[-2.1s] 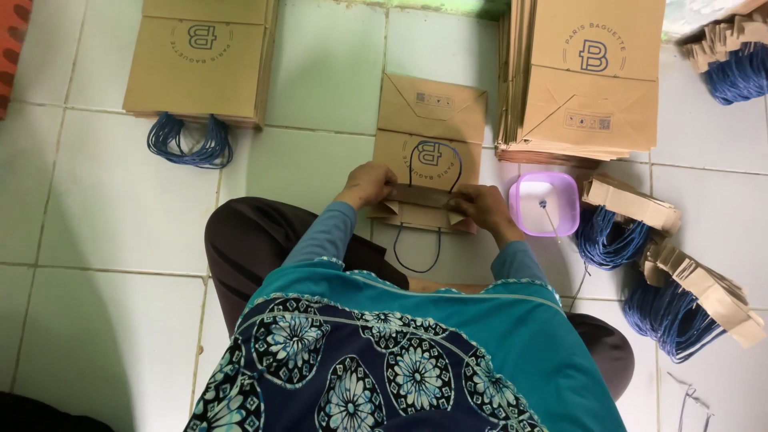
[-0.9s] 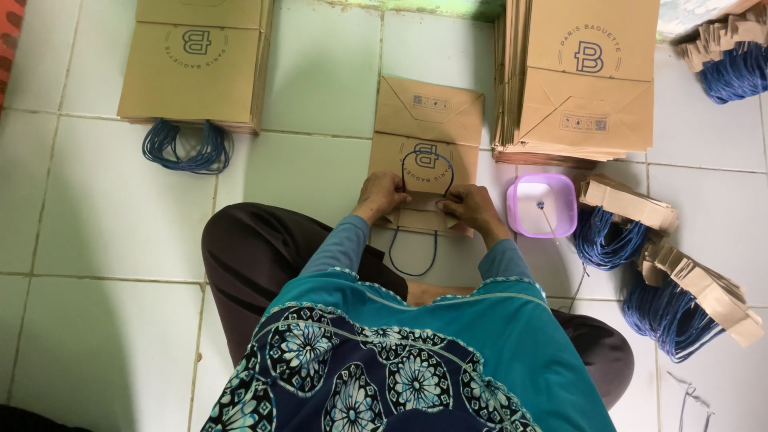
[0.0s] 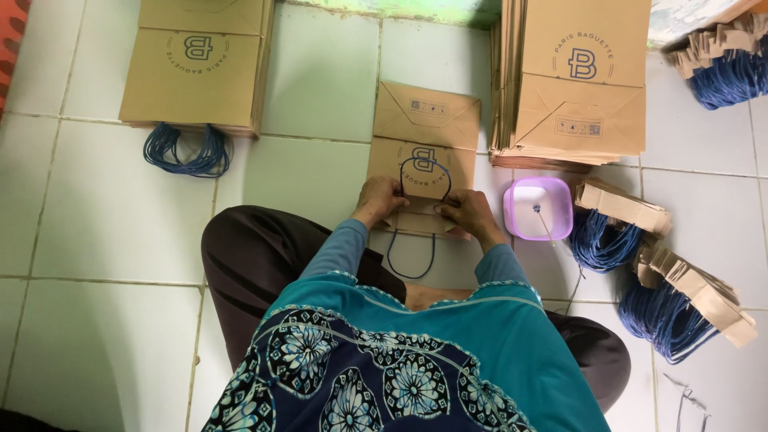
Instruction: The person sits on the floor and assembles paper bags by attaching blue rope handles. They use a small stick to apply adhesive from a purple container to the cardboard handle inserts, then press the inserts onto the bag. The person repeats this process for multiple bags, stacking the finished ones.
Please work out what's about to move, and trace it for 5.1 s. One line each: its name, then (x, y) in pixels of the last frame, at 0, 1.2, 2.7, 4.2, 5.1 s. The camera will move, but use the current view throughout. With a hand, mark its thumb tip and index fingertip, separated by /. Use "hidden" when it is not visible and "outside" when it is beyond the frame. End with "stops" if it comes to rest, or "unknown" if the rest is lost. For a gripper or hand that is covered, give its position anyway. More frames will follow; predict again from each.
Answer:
brown paper bag with blue handles: (424, 158) (424, 158) (428, 148) stops
left hand: (404, 203)/(403, 195) (397, 200)/(401, 196) (413, 205)/(414, 179) (419, 211)/(419, 185) (418, 216)/(412, 189)
right hand: (437, 210)/(444, 209) (442, 209)/(452, 212) (416, 203)/(416, 177) (424, 216)/(431, 191) (426, 214)/(440, 189)

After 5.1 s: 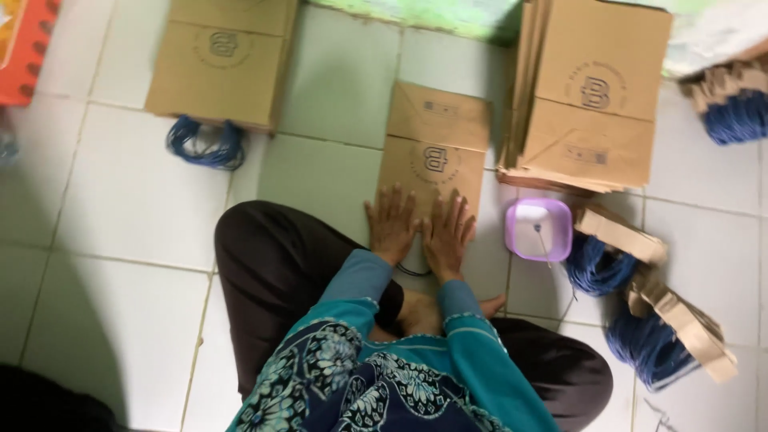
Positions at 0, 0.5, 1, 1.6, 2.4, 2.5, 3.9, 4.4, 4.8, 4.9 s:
brown paper bag with blue handles: (434, 158) (433, 157) (433, 163) (426, 147) (236, 33) (231, 47) (224, 59) stops
left hand: (416, 220)/(412, 194) (419, 222)/(410, 193) (378, 216)/(379, 201) (356, 210)/(354, 176) (153, 95)/(143, 74) (151, 99)/(143, 84) (305, 132)/(301, 111) (509, 170)/(502, 149) (533, 158)/(531, 136) (535, 157)/(533, 135)
right hand: (423, 219)/(438, 196) (425, 221)/(441, 196) (474, 229)/(485, 216) (467, 214)/(478, 203) (267, 111)/(281, 94) (257, 114)/(276, 99) (330, 203)/(331, 187) (627, 204)/(643, 197) (626, 187)/(646, 185) (634, 188)/(655, 188)

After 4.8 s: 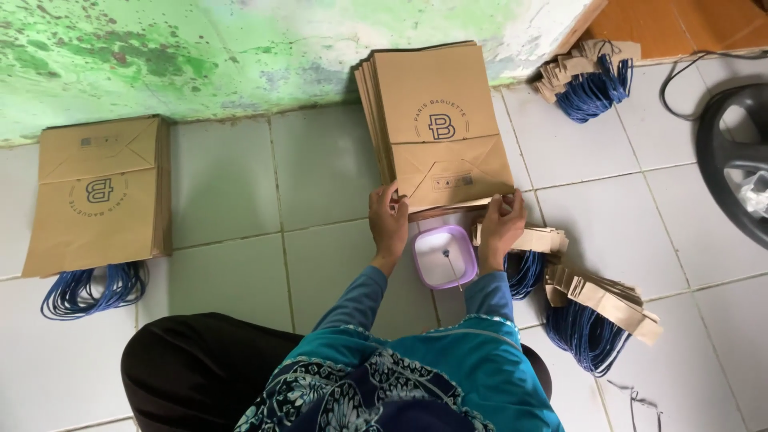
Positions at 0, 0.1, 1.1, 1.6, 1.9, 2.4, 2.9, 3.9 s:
brown paper bag without handles: (442, 126) (444, 127) (316, 234) (313, 246) stops
left hand: (403, 201)/(395, 182) (401, 201)/(394, 182) (258, 280)/(256, 269) (286, 287)/(267, 267) (287, 290)/(285, 272) (468, 256)/(483, 230) (476, 250)/(485, 229) (492, 250)/(504, 227)
right hand: (498, 197)/(515, 189) (499, 198)/(518, 192) (333, 229)/(325, 204) (346, 289)/(353, 269) (412, 300)/(410, 291) (524, 278)/(538, 271) (532, 272)/(538, 268) (540, 265)/(545, 263)

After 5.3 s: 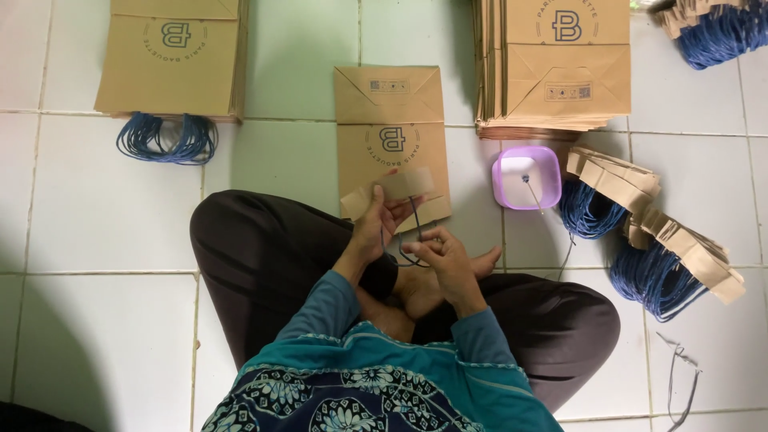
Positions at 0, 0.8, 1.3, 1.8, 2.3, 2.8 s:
cardboard insert with blue rope handle: (386, 193) (398, 188) (403, 196) stops
small glue applicator stick: (534, 194) (534, 194) (533, 190) (524, 195) (499, 195) (460, 206)
left hand: (377, 182)/(405, 174) (377, 179)/(429, 189) (408, 205)/(432, 201) (414, 213)/(433, 204) (412, 207)/(435, 203) (413, 203)/(436, 201)
right hand: (410, 244)/(418, 236) (453, 222)/(445, 223) (538, 204)/(540, 203) (517, 209)/(519, 205) (511, 219)/(509, 217) (471, 226)/(472, 222)

